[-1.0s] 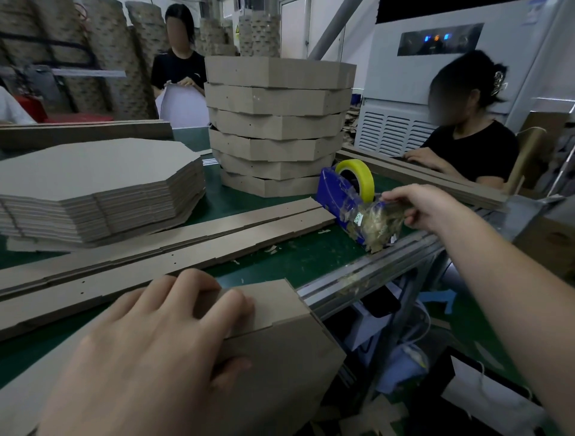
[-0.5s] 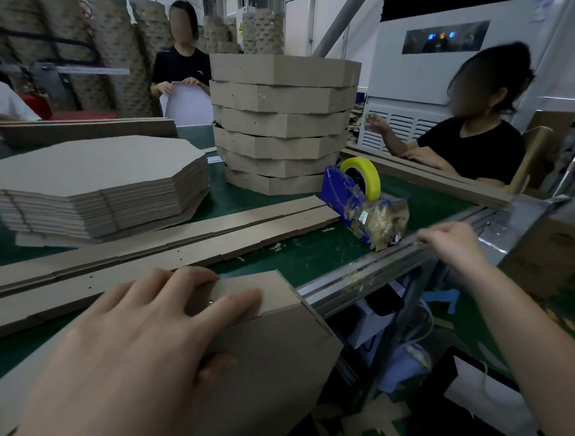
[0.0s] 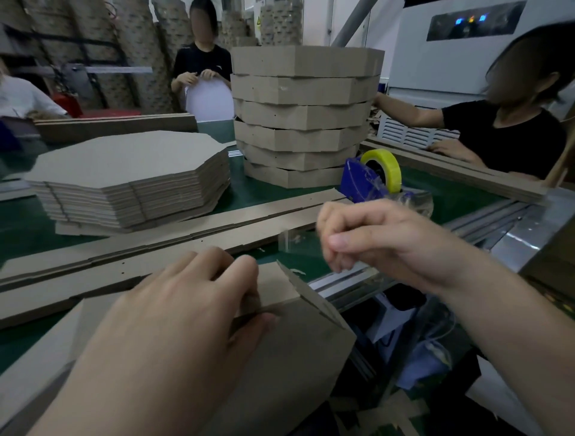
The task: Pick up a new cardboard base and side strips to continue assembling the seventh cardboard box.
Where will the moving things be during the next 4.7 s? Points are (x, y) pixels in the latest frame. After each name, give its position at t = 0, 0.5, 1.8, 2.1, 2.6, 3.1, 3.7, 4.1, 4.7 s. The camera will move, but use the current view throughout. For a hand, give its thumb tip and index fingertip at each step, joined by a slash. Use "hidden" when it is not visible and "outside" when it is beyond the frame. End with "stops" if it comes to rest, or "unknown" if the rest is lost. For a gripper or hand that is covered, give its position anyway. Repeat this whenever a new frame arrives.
octagonal cardboard box: (216, 360) (205, 369) (213, 369) (214, 364) (223, 359) (225, 358) (208, 356) (207, 359) (206, 364)
piece of clear tape: (300, 241) (278, 270) hidden hidden hidden hidden hidden hidden hidden
piece of clear tape: hidden hidden hidden hidden hidden hidden hidden (291, 237) (272, 274)
left hand: (275, 324)/(245, 314) (246, 319)/(224, 311) (273, 342)/(266, 304) (264, 324)/(287, 285) (293, 327)/(297, 301) (270, 313)/(267, 284) (267, 321)/(257, 289) (285, 319)/(255, 304) (268, 322)/(256, 287)
right hand: (320, 254)/(329, 264) (297, 294)/(305, 303) (282, 301)/(250, 289) (409, 161)/(405, 168) (410, 187)/(408, 191) (440, 216)/(441, 223) (472, 241)/(471, 252) (320, 241)/(328, 255) (294, 278)/(303, 289)

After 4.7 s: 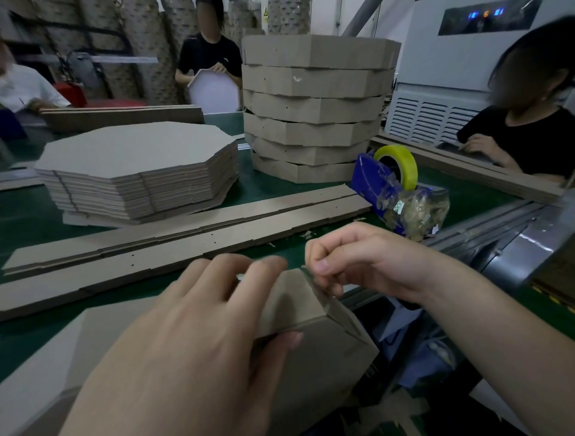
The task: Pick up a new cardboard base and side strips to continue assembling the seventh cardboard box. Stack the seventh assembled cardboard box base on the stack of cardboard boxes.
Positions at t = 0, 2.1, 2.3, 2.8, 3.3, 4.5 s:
octagonal cardboard box: (225, 361) hidden outside (308, 3) (305, 9) (304, 16)

